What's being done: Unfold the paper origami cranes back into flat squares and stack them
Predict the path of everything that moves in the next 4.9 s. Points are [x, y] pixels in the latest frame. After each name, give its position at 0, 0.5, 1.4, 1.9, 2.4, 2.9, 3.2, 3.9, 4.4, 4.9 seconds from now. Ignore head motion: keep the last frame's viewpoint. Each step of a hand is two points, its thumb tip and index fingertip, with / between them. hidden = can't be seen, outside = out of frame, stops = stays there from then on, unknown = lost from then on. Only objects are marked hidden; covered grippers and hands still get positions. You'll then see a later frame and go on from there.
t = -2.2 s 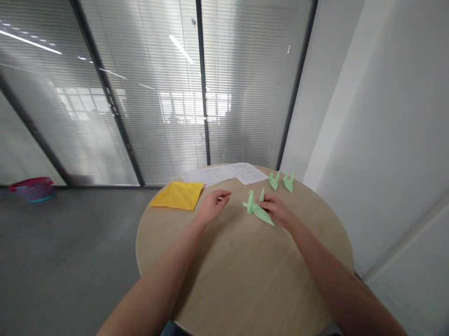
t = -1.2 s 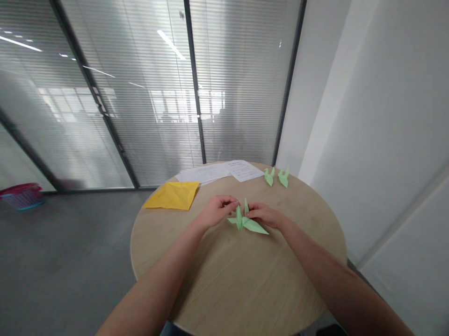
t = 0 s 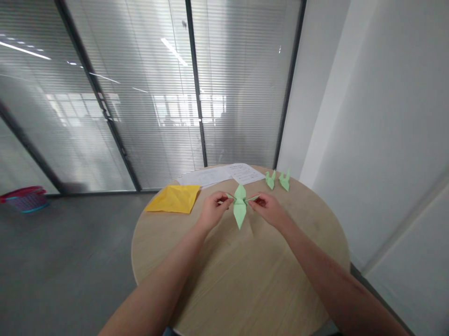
light green origami crane: [240, 205] [236, 200] [233, 198] [241, 199] [243, 204] [238, 203] [237, 203] [239, 197] [237, 203] [233, 202]
left hand: [233, 199]/[232, 202] [232, 197]/[228, 199] [227, 197]/[230, 193] [234, 203]/[241, 199] [236, 207]/[241, 200] [234, 201]/[234, 204] [233, 200]/[232, 202] [233, 201]/[232, 202] [233, 199]/[232, 201] [229, 194]/[226, 189]
right hand: [248, 202]/[248, 202] [245, 206]/[245, 205] [240, 208]/[241, 210] [242, 205]/[238, 210] [239, 219]/[236, 214] [239, 216]/[237, 213] [240, 211]/[237, 210] [244, 201]/[245, 199] [243, 205]/[241, 206] [242, 211]/[241, 210]

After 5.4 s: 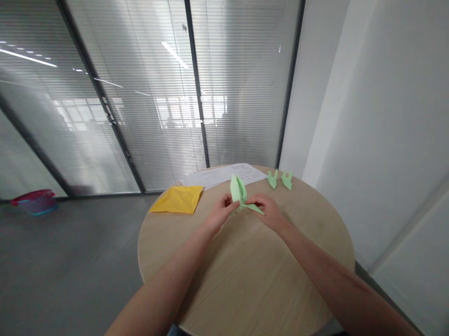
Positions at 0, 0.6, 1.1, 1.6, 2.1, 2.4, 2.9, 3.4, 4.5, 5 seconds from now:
light green origami crane: [240, 195] [237, 199] [240, 198] [240, 199] [242, 201] [245, 206] [242, 204] [238, 201] [238, 211] [231, 210]
left hand: [241, 202]/[238, 200] [234, 197]/[233, 198] [238, 200]/[231, 200] [239, 204]/[238, 203] [240, 203]/[238, 210] [241, 200]/[241, 210] [234, 204]/[231, 205] [236, 201]/[232, 205] [230, 201]/[231, 204] [228, 205]/[229, 203]
right hand: [247, 208]/[244, 205] [249, 209]/[242, 211] [243, 207]/[249, 207] [245, 207]/[244, 195] [245, 201]/[243, 204] [247, 202]/[242, 199] [244, 207]/[246, 207] [241, 215]/[246, 213] [245, 208]/[243, 206] [240, 209]/[236, 209]

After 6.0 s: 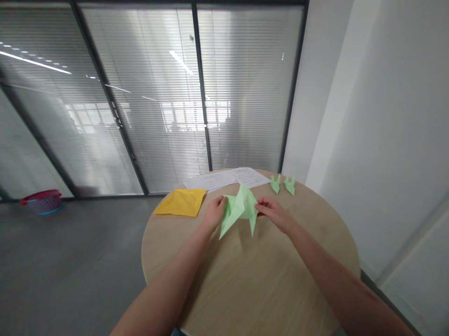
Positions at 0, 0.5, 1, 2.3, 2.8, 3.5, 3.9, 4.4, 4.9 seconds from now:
light green origami crane: [240, 207] [240, 220] [239, 219] [232, 216] [229, 212] [236, 210] [239, 215] [237, 216] [243, 219]
left hand: [227, 199]/[228, 206] [233, 202]/[235, 207] [234, 203]/[237, 203] [229, 203]/[230, 201] [223, 197]/[225, 198] [226, 197]/[226, 203] [228, 199]/[227, 207] [225, 200]/[224, 207] [230, 198]/[229, 206]
right hand: [254, 205]/[256, 208] [252, 212]/[252, 210] [250, 212]/[250, 210] [250, 210]/[250, 210] [248, 218]/[249, 219] [265, 203]/[261, 205] [261, 203]/[253, 206] [253, 220]/[253, 223] [252, 211]/[262, 222]

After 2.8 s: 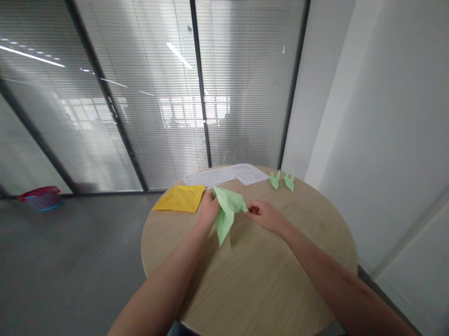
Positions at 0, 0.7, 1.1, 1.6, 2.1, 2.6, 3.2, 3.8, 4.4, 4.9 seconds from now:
light green origami crane: [227, 209] [235, 207] [237, 212] [235, 213] [242, 216] [242, 211] [241, 214] [246, 216] stops
right hand: [247, 215]/[248, 216] [264, 200]/[260, 202] [259, 200]/[252, 204] [251, 217]/[252, 220] [250, 208]/[261, 219] [261, 213]/[262, 218] [264, 215]/[265, 218] [255, 213]/[252, 207] [259, 234]/[257, 209] [253, 211]/[260, 214]

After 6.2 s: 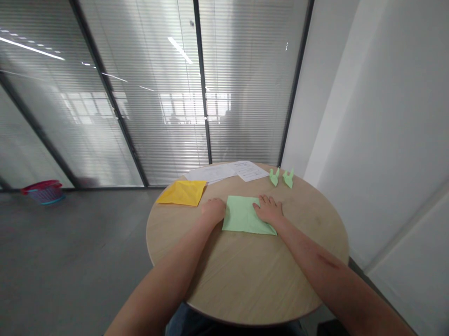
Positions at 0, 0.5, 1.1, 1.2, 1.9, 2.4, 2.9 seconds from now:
light green origami crane: [246, 215] [246, 214] [216, 186] [197, 182] [180, 190] [182, 195] [185, 194]

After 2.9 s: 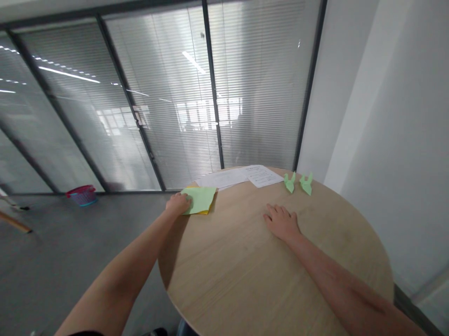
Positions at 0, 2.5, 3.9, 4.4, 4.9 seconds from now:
light green origami crane: [290, 184] [290, 184] [268, 184] [256, 216] [259, 214]
left hand: [191, 200]/[189, 199] [270, 232]/[271, 224] [254, 208]/[257, 213] [243, 198]/[245, 199] [252, 205]/[252, 198]
right hand: [268, 215]/[269, 206] [318, 174]/[321, 165] [273, 182]/[273, 186] [256, 210]/[259, 211] [257, 209]/[258, 210]

